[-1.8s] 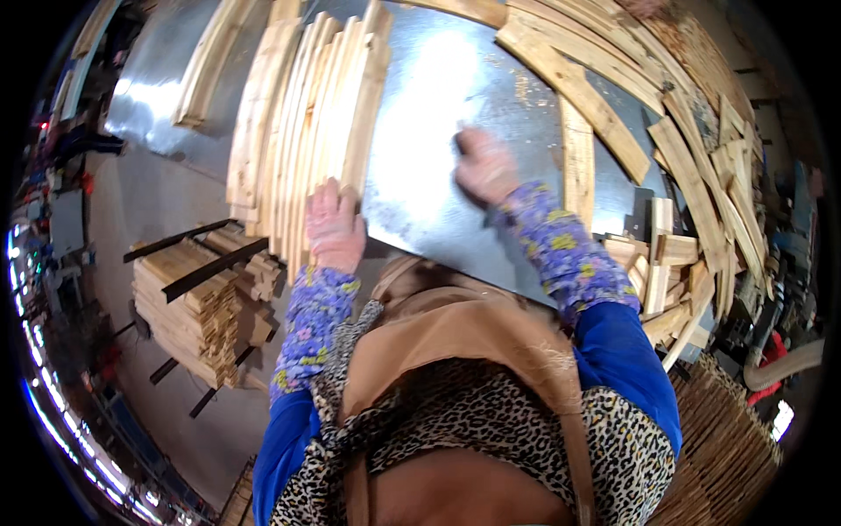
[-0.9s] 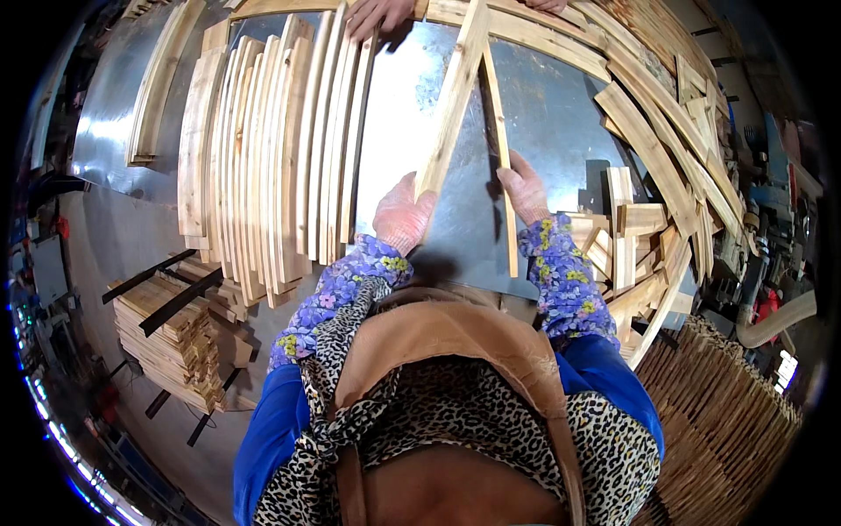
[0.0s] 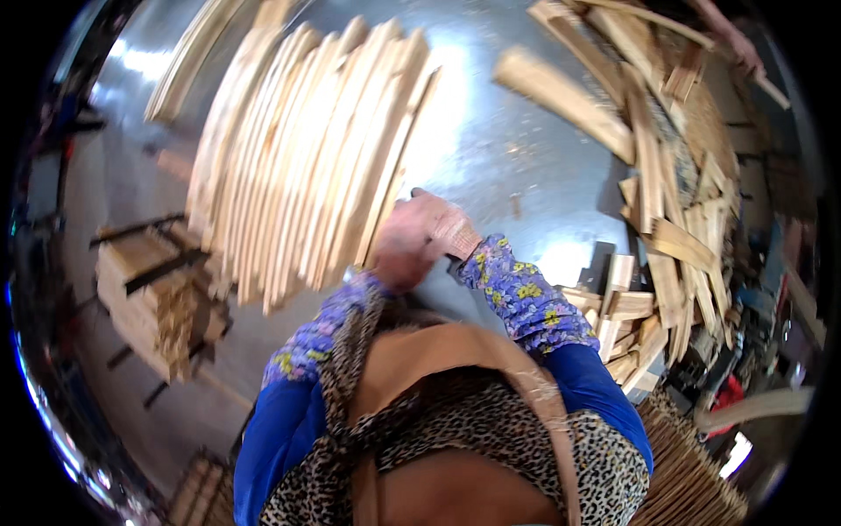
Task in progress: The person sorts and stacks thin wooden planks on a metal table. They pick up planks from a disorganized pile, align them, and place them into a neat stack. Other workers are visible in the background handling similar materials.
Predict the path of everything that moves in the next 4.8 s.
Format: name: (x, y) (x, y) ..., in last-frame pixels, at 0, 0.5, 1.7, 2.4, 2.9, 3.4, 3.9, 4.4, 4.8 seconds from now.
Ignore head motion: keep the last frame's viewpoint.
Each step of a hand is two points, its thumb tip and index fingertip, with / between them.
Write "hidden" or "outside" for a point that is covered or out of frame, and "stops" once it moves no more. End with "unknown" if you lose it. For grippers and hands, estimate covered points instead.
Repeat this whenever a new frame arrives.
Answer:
golden wooden plank: hidden hidden (562, 199) (448, 178) (449, 181) (431, 167) (316, 48) (282, 2) outside
light brown wooden plank: hidden (598, 132) (520, 216) (524, 206) (483, 191) (449, 183) (420, 162) stops
left hand: (453, 249)/(443, 213) (427, 224)/(423, 193) (397, 206)/(387, 170) (426, 227)/(424, 212) (428, 228)/(431, 212) (400, 274)/(425, 232) (325, 150)/(298, 116) (296, 75)/(272, 53) (291, 59)/(305, 38)
right hand: (414, 219)/(411, 188) (575, 126)/(582, 93) (536, 239)/(563, 230) (497, 219)/(536, 207) (498, 208)/(506, 198) (409, 195)/(427, 169) (415, 225)/(428, 200) stops

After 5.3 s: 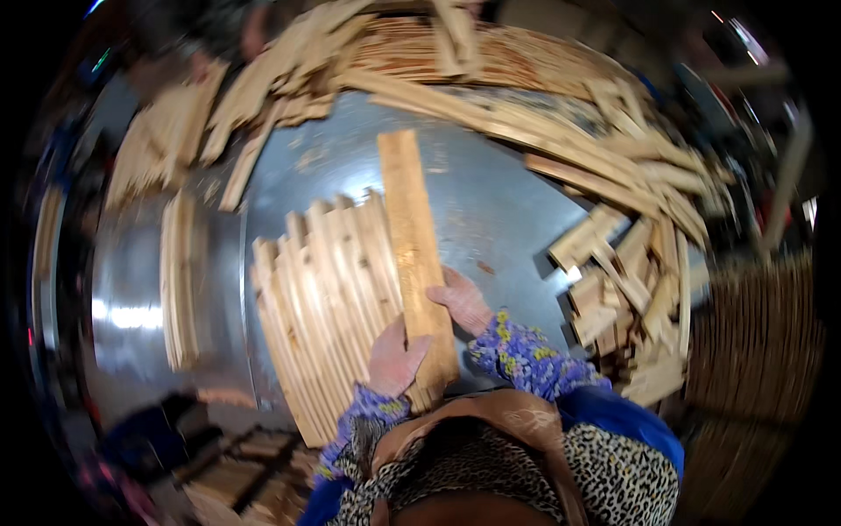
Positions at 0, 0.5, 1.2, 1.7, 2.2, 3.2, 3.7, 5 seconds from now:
knotty pale wooden plank: hidden hidden (451, 269) (407, 287) (386, 288) hidden hidden hidden
long pale wooden plank: hidden (546, 199) (546, 199) (542, 197) (432, 274) hidden hidden hidden
reddish wooden plank: hidden (566, 233) (556, 231) (547, 221) (478, 264) (452, 267) (664, 365) hidden
left hand: (429, 339)/(413, 315) (421, 342)/(404, 321) (479, 309)/(471, 317) (432, 358)/(406, 339) (490, 289)/(479, 284) (446, 299)/(435, 285) (489, 330)/(488, 320) (557, 323)/(546, 333)
right hand: (429, 286)/(421, 269) (497, 279)/(492, 256) (547, 249)/(539, 216) (552, 233)/(545, 217) (508, 229)/(501, 208) (462, 300)/(447, 300) (648, 371)/(640, 377) (633, 321)/(631, 328)

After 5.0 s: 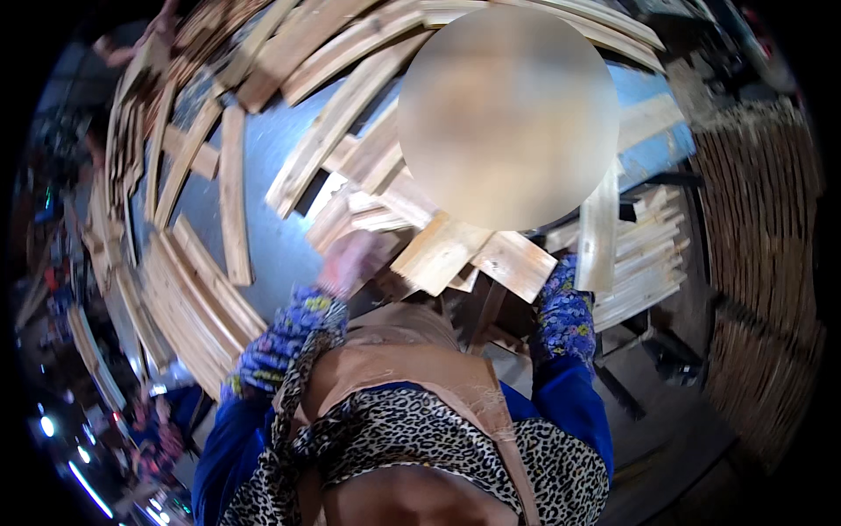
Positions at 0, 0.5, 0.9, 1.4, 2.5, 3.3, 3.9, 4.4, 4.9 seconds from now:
wide yellowish wooden plank: (443, 247) (319, 297) (220, 230) (215, 277) (202, 298) (186, 287) (176, 291) (155, 286) (164, 326)
bundle of wooden planks: hidden hidden (259, 125) (259, 125) (251, 223) (230, 264) (221, 270) (246, 266) (225, 282)
left hand: (385, 238)/(396, 246) (321, 350)/(320, 321) (293, 315)/(296, 305) (278, 336)/(270, 319) (240, 341)/(225, 323) (214, 346)/(199, 335) (206, 342)/(199, 337) (182, 342)/(178, 333) (182, 359)/(180, 355)
right hand: (592, 221)/(598, 229) (518, 285)/(529, 276) (294, 259)/(298, 233) (262, 296)/(259, 270) (208, 289)/(219, 266) (184, 286)/(188, 254) (143, 217)/(149, 199) (178, 234)/(195, 218) (153, 235)/(149, 214)

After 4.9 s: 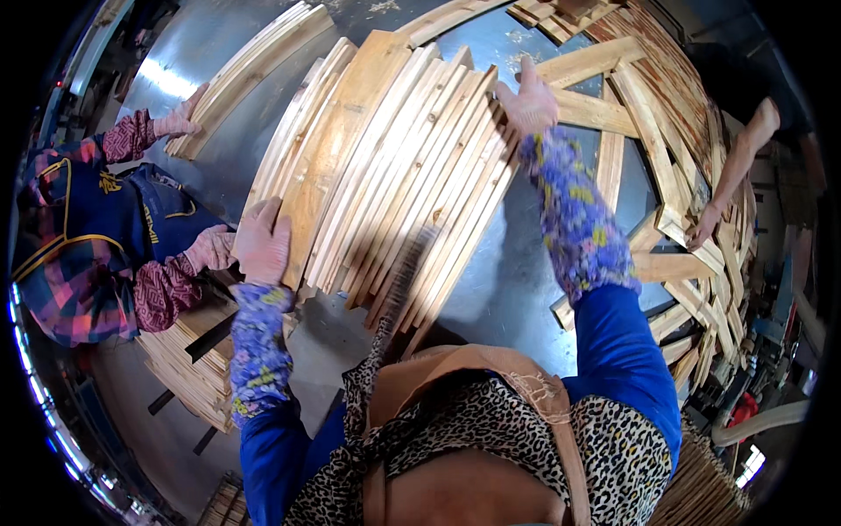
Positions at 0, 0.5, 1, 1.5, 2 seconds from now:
wide yellowish wooden plank: (332, 151) (342, 166) (342, 166) hidden hidden
bundle of wooden planks: (463, 217) (472, 248) stops
pinkish wooden plank: hidden (468, 136) (404, 146) (367, 138) (370, 128)
left hand: (291, 217)/(281, 198) (443, 238)/(431, 213) (369, 224)/(343, 165) (359, 220)/(316, 165) (353, 215)/(330, 198)
right hand: (502, 81)/(525, 62) (453, 99)/(488, 65) (453, 162)/(451, 119) (501, 224)/(520, 209) (490, 218)/(526, 204)

